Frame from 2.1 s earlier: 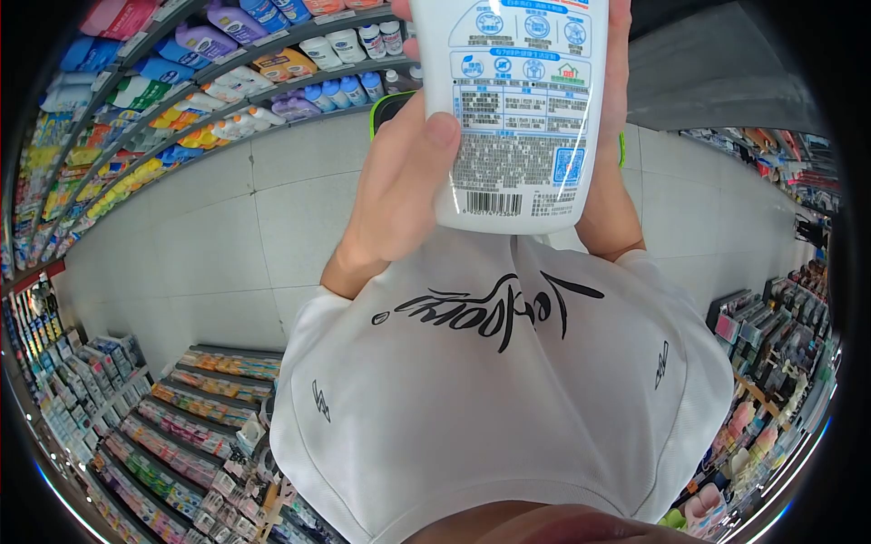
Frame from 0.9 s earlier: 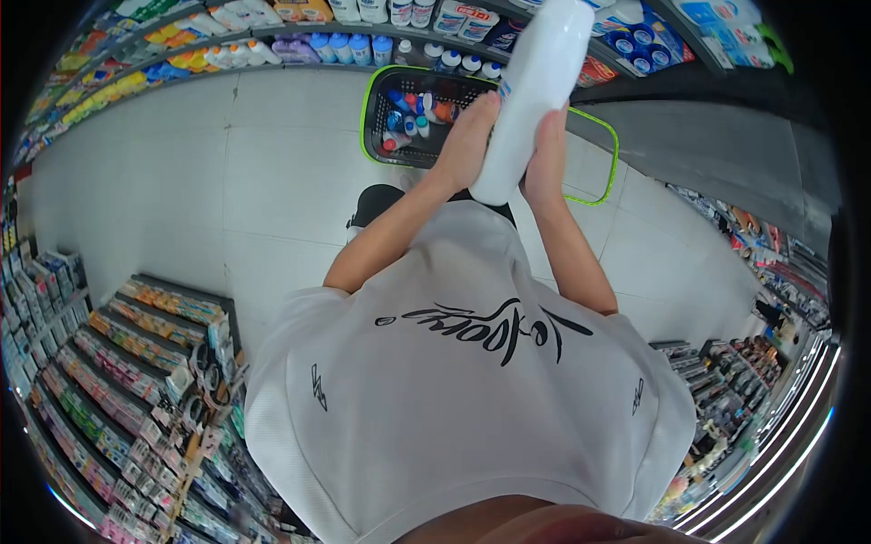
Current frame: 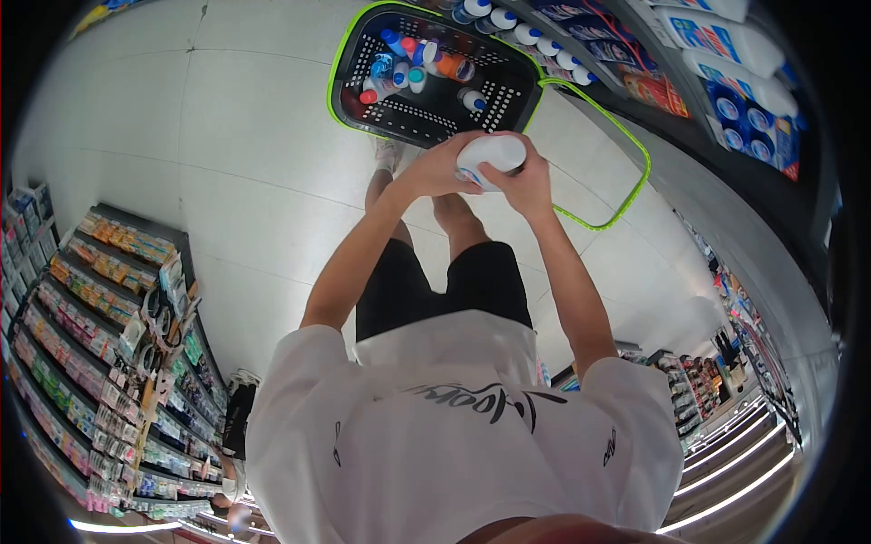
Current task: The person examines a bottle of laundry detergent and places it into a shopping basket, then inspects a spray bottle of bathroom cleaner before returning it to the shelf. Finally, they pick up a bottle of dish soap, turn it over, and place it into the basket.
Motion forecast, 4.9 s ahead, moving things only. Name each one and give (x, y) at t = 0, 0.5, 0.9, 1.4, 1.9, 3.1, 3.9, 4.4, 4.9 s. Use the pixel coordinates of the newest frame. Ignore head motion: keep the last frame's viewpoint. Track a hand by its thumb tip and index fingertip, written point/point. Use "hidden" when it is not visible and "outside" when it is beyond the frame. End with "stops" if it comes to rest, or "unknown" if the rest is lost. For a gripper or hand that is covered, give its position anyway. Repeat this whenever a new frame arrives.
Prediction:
white detergent bottle: (489, 159) (463, 108) (443, 89) (428, 90) stops
left hand: (477, 192)/(484, 140) (463, 135)/(450, 105) (436, 119)/(426, 106) (422, 131)/(419, 125) (331, 170)/(332, 170) (561, 213)/(553, 202) (561, 218)/(555, 211) (559, 224)/(551, 212) (563, 228)/(556, 217)
right hand: (483, 166)/(499, 137) (456, 110)/(478, 98) (435, 93)/(455, 84) (421, 115)/(437, 109) (525, 166)/(526, 164) unknown

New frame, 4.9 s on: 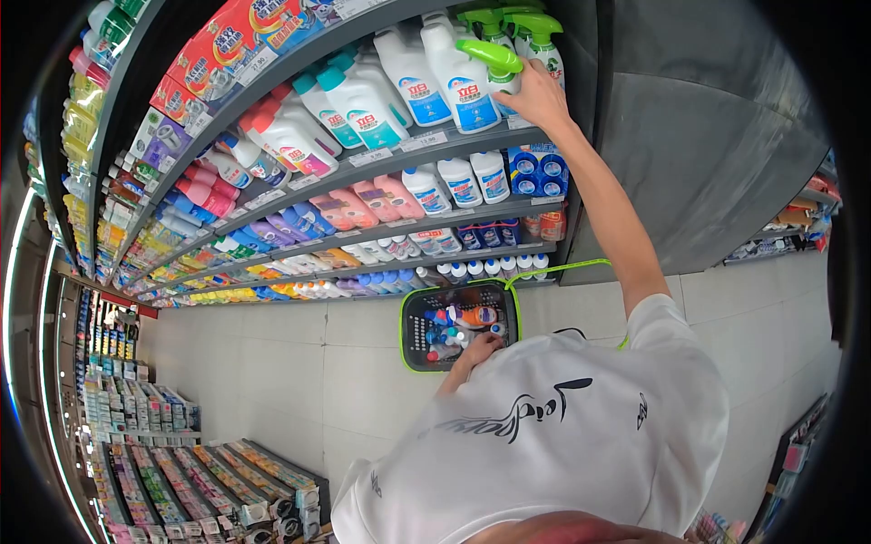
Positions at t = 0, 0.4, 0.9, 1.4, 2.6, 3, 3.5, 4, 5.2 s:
white and blue spray bottle with green trigger: (504, 80) (508, 83) (523, 204) (511, 256) (518, 265) (510, 264) (506, 269) (515, 285) (531, 301)
left hand: (500, 342)/(500, 341) (498, 341)/(498, 341) (487, 284)/(505, 280) (510, 301)/(529, 275) (507, 300)/(517, 283) (520, 306)/(508, 280) (508, 309)/(516, 286) (477, 316)/(537, 303) (504, 345)/(549, 323)
right hand: (501, 95)/(516, 60) (503, 101)/(517, 67) (542, 184)/(520, 157) (521, 231)/(499, 222) (524, 232)/(497, 234) (502, 243)/(500, 233) (513, 240)/(488, 236) (541, 233)/(489, 233) (544, 256)/(527, 273)

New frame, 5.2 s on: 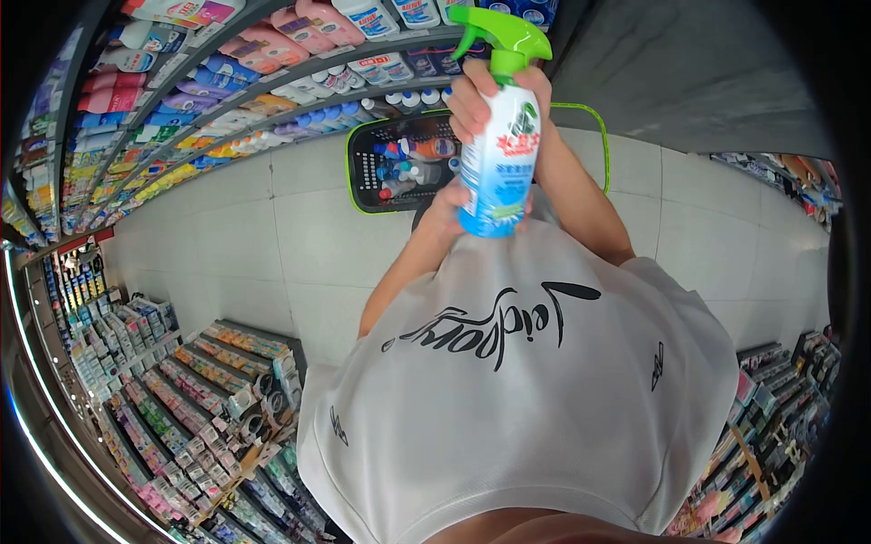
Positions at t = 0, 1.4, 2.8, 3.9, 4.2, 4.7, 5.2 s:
white and blue spray bottle with green trigger: (501, 136) (503, 142) (461, 114) (487, 123) stops
left hand: (461, 196)/(526, 168) (507, 210)/(509, 159) (446, 125)/(486, 116) (478, 138)/(500, 125) stops
right hand: (527, 76)/(499, 97) (526, 85)/(502, 115) (467, 54)/(433, 63) (492, 57)/(459, 83) (488, 59)/(457, 83) (490, 59)/(458, 83) (499, 59)/(463, 84)

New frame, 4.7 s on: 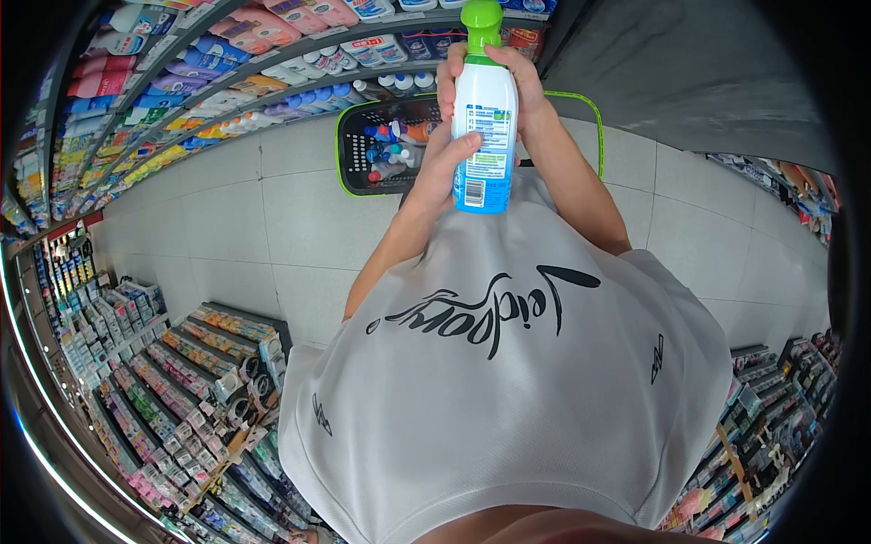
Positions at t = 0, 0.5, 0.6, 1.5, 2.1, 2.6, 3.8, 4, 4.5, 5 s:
white and blue spray bottle with green trigger: (485, 118) (488, 117) (488, 117) (484, 117) (479, 119) (479, 121) (481, 120) (479, 120) (468, 118) (464, 113)
right hand: (492, 51)/(456, 74) (501, 52)/(462, 76) (501, 50)/(463, 76) (493, 53)/(457, 73) (486, 60)/(452, 63) (485, 62)/(450, 61) (485, 66)/(445, 40) (483, 65)/(445, 43) (465, 53)/(424, 49) (442, 72)/(436, 53)

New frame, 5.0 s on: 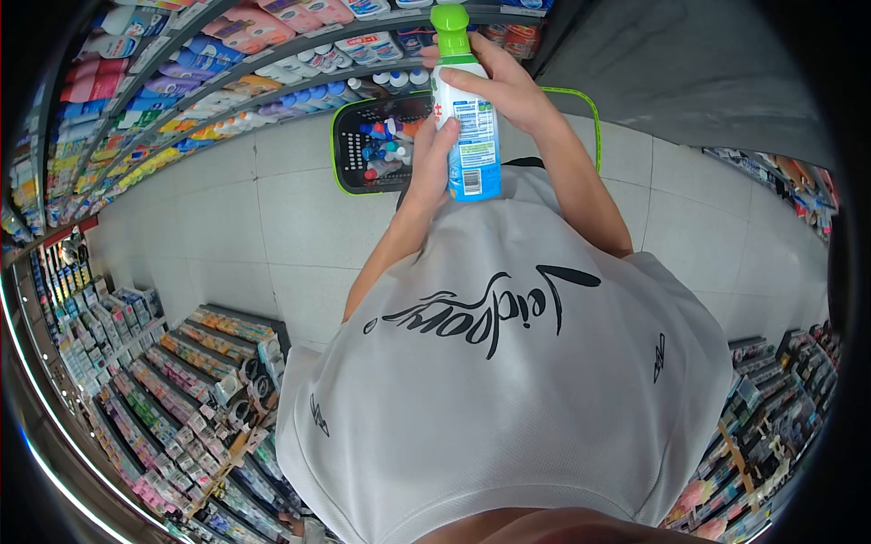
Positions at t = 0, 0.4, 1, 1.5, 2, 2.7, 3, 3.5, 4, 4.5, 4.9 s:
white and blue spray bottle with green trigger: (465, 112) (466, 111) (467, 109) (467, 108) (461, 108) (457, 110) (456, 109) (441, 138) (402, 163) (389, 158) (395, 144)
left hand: (442, 117)/(470, 114) (452, 120)/(470, 111) (456, 128)/(463, 104) (459, 130)/(463, 101) (453, 128)/(462, 104) (448, 128)/(458, 108) (482, 134)/(449, 102) (468, 170)/(442, 128) (435, 188)/(413, 168) (399, 179)/(393, 159) (406, 163)/(404, 141)
right hand: (444, 70)/(437, 50) (442, 75)/(438, 47) (448, 83)/(434, 36) (453, 87)/(433, 35) (444, 86)/(431, 38) (441, 87)/(425, 41) (441, 81)/(434, 52) (430, 113)/(429, 103) (397, 149)/(386, 137) (408, 143)/(404, 135) (394, 147)/(403, 137)

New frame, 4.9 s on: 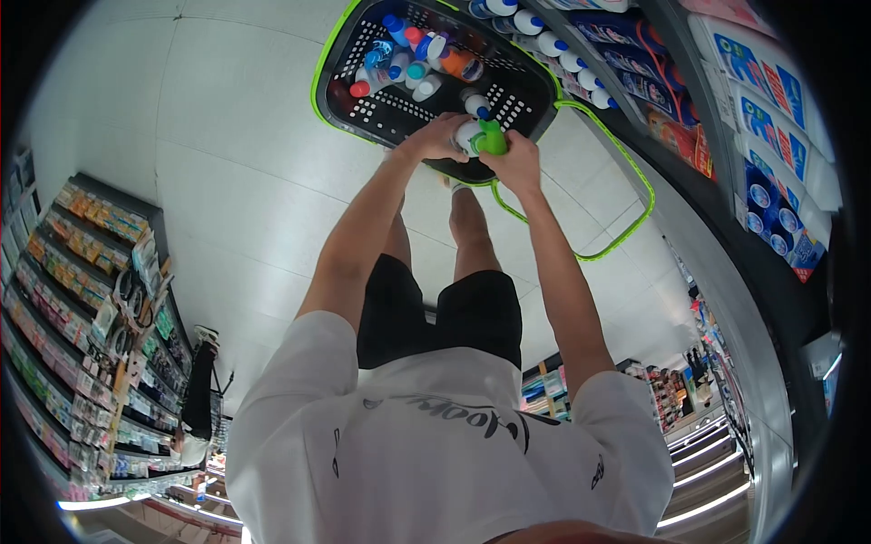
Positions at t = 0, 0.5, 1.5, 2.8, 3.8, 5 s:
white and blue spray bottle with green trigger: (476, 137) (454, 99) (440, 97) stops
black shopping basket with green rim and handle: (435, 84) (435, 84) (435, 84) (445, 84) (477, 180) (255, 87)
left hand: (466, 165)/(478, 123) (423, 140)/(415, 133) (400, 143)/(395, 138) (554, 244)/(547, 234) (607, 331)/(594, 334) (538, 270)/(514, 259)
right hand: (481, 155)/(497, 142) (446, 108)/(463, 111) (476, 132)/(478, 128) (604, 254)/(603, 255) (648, 324)/(671, 312) (579, 207)/(578, 192)

